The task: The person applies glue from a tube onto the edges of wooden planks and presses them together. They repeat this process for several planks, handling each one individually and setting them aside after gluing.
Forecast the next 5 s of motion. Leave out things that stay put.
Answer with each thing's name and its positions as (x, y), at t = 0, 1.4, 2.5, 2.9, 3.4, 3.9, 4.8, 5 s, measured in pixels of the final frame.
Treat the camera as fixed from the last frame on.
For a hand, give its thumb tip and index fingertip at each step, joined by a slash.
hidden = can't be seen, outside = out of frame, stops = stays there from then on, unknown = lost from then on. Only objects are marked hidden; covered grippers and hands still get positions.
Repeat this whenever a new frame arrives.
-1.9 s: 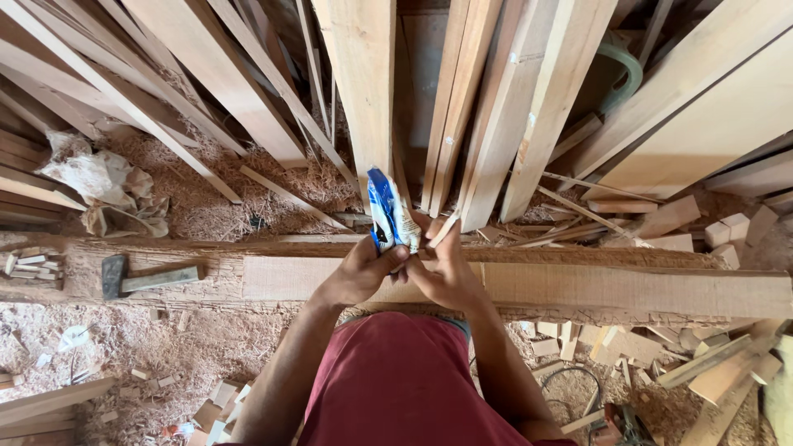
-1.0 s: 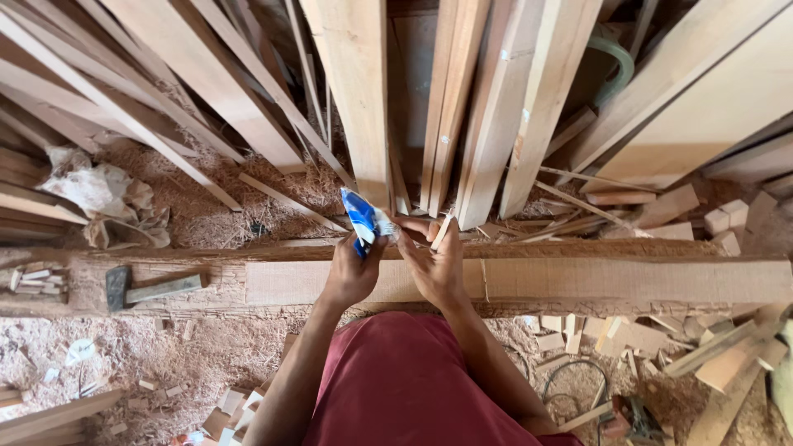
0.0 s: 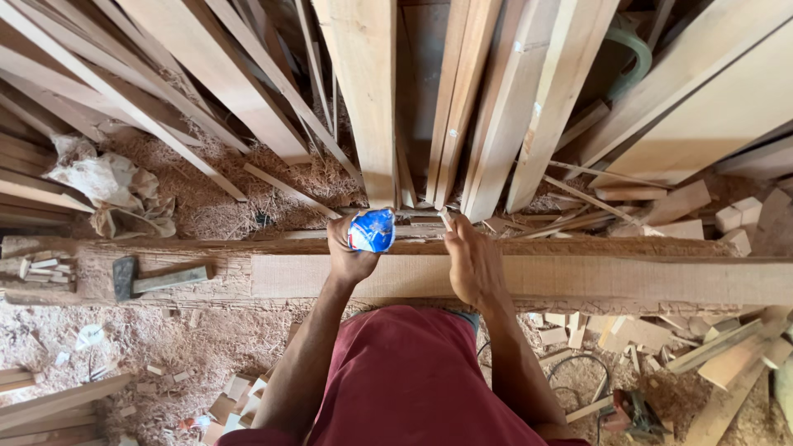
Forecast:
blue and white glue pouch: (370, 232) (377, 251) (362, 271) (359, 267) (354, 258) (356, 256) (389, 278) (385, 272)
small wooden glue stick: (447, 222) (420, 239) (391, 262) (390, 260) (390, 251) (388, 248) (470, 236) (472, 232)
left hand: (382, 230)/(386, 224) (383, 253)/(380, 242) (378, 261)/(373, 248) (375, 263)/(370, 252) (373, 257)/(363, 244) (371, 254)/(360, 240) (384, 292)/(375, 266) (380, 300)/(374, 255)
right hand: (453, 231)/(450, 243) (438, 247)/(427, 251) (413, 266)/(398, 281) (410, 267)/(396, 278) (406, 263)/(391, 271) (407, 261)/(392, 262) (485, 232)/(464, 242) (487, 229)/(464, 238)

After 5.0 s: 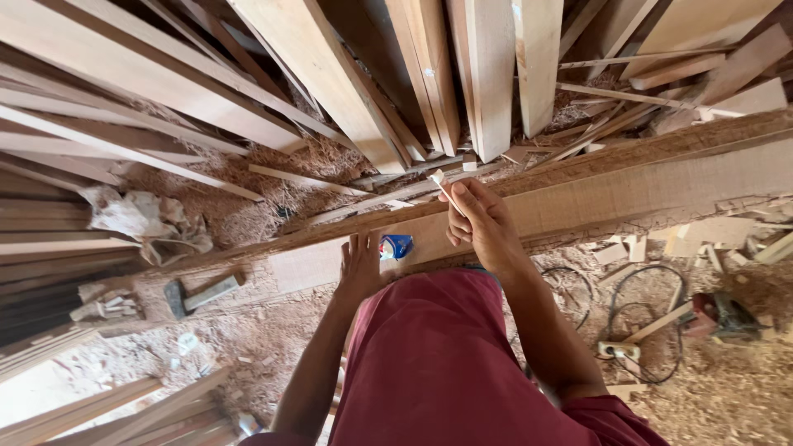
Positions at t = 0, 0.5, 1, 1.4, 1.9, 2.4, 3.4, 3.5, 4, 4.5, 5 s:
small wooden glue stick: (447, 192) (451, 182) (390, 129) (372, 108) (369, 111) (372, 107) (374, 116) (377, 130) (520, 177) (487, 175) (554, 176)
long pale yellowish wooden plank: (328, 77) (321, 47) outside outside outside outside outside outside (181, 65) (182, 215) (278, 91)
left hand: (394, 273)/(376, 230) outside outside outside outside outside outside outside (265, 86)/(212, 86) (135, 246)/(143, 220) (267, 118)/(227, 123)
right hand: (461, 185)/(442, 200) (467, 182)/(450, 197) (397, 136)/(392, 134) (372, 115)/(371, 113) (379, 122)/(374, 122) (381, 115)/(373, 115) (379, 146)/(381, 133) (384, 135)/(380, 133) (524, 189)/(519, 181) (494, 185)/(491, 174) (559, 188)/(559, 178)

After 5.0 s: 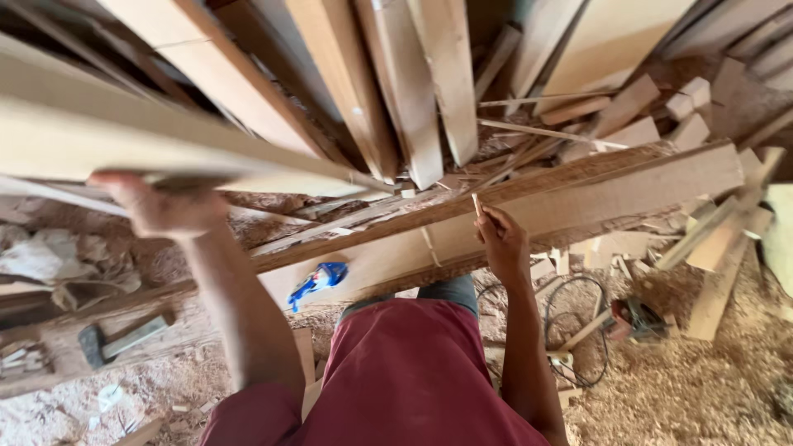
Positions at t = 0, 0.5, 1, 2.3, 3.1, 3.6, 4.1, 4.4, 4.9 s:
blue and white glue pouch: (318, 281) hidden hidden (311, 283) (308, 284) (303, 278) stops
small wooden glue stick: (477, 207) (525, 205) (520, 192) (339, 255) (325, 272) (321, 265) stops
long pale yellowish wooden plank: (174, 146) (301, 0) (333, 124) stops
left hand: (168, 170)/(118, 179) (279, 17)/(260, 20) (322, 54)/(319, 49) (338, 287)/(336, 282) (325, 278)/(315, 273) (310, 268)/(300, 265) (305, 260)/(299, 264) (306, 261)/(300, 262) (307, 258)/(293, 271)
right hand: (481, 219)/(482, 209) (529, 220)/(529, 212) (525, 205)/(526, 196) (349, 250)/(347, 252) (335, 263)/(335, 265) (334, 259)/(332, 260) stops

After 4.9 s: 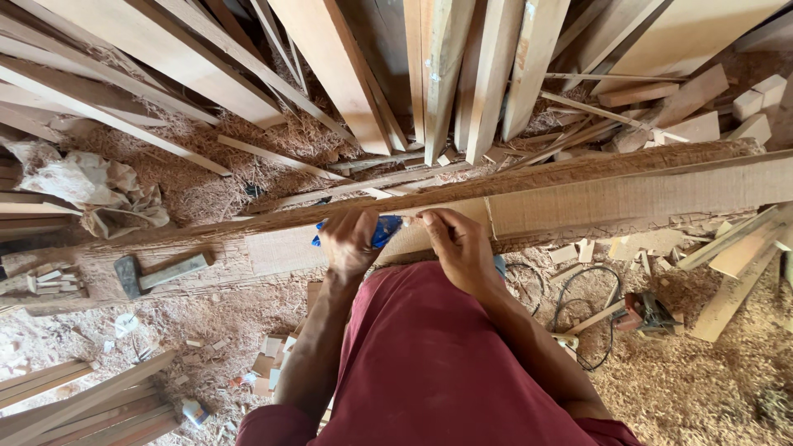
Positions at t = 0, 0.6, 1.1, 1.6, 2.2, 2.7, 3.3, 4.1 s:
blue and white glue pouch: (380, 230) (380, 243) (398, 227) stops
small wooden glue stick: (413, 221) (437, 199) (451, 171) (467, 159) (433, 108) (391, 52) (331, 83) (341, 80)
long pinkish-orange wooden plank: (335, 72) (335, 72) (335, 72) outside outside outside outside outside
left hand: (388, 213)/(370, 225) (401, 248)/(387, 224) (336, 64)/(329, 64) outside outside outside outside (253, 18)/(85, 45)
right hand: (429, 220)/(417, 219) (451, 201)/(437, 198) (462, 177)/(451, 169) (475, 162)/(464, 157) (444, 117)/(436, 115) (403, 64)/(393, 58) (340, 97)/(332, 89) (352, 104)/(339, 90)

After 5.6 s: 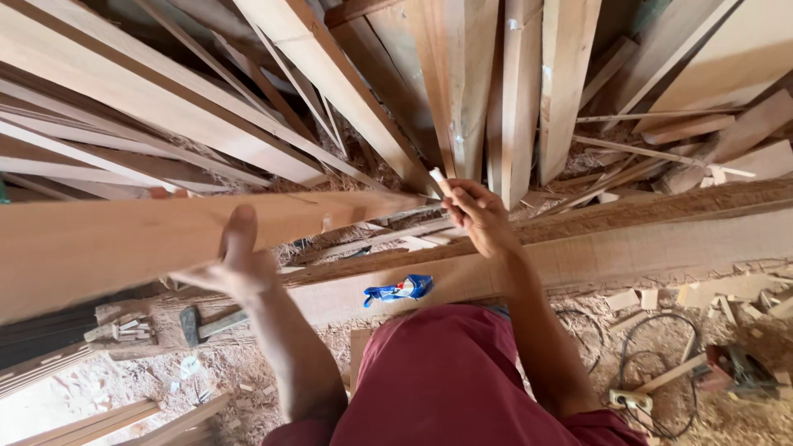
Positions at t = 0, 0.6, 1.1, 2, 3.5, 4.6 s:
small wooden glue stick: (442, 185) (392, 236) (338, 264) (343, 258) (631, 255) (646, 236)
long pinkish-orange wooden plank: (186, 235) (167, 284) (159, 311) (161, 302) (457, 126) (494, 165)
left hand: (234, 208)/(112, 210) (124, 300)/(129, 233) (98, 355)/(107, 283) (96, 351)/(94, 273) (416, 175)/(372, 146) (498, 208)/(496, 202)
right hand: (457, 190)/(443, 185) (412, 246)/(400, 235) (348, 280)/(345, 270) (359, 272)/(351, 260) (637, 271)/(634, 262) (652, 254)/(649, 243)

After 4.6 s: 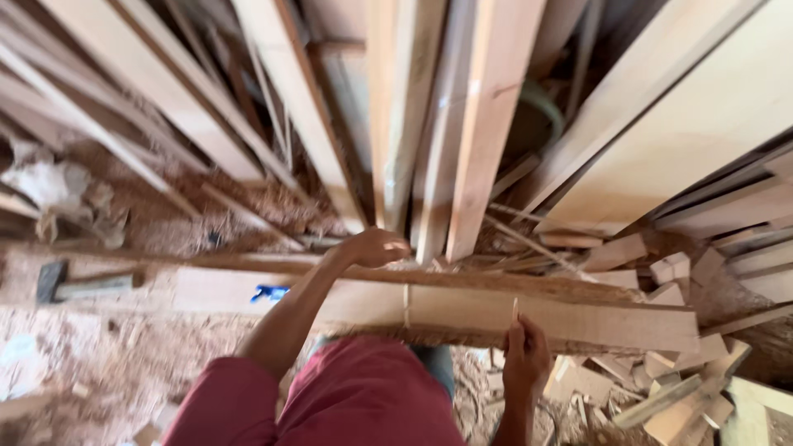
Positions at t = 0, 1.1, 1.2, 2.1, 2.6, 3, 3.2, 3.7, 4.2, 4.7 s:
blue and white glue pouch: (270, 294) (284, 317) (277, 313) (265, 317) (256, 311) (259, 312) (258, 311) (256, 303) (261, 284) hidden
small wooden glue stick: (515, 310) (333, 299) (321, 301) (296, 317) (295, 313) (293, 312) (292, 312) (306, 288) (366, 252) (399, 274)
left hand: (405, 254)/(406, 248) (298, 333)/(299, 314) (297, 334)/(295, 315) (288, 320)/(277, 309) (288, 315)/(264, 306) (281, 306)/(267, 307) (275, 305)/(264, 307) (277, 311)/(268, 299) (308, 220)/(299, 182) (298, 160)/(270, 141)
right hand: (516, 327)/(516, 317) (342, 307)/(341, 301) (333, 307)/(330, 303) (312, 313)/(304, 315) (312, 308)/(300, 313) (309, 306)/(299, 312) (308, 305)/(297, 311) (326, 286)/(310, 288) (382, 259)/(369, 255) (409, 283)/(398, 276)

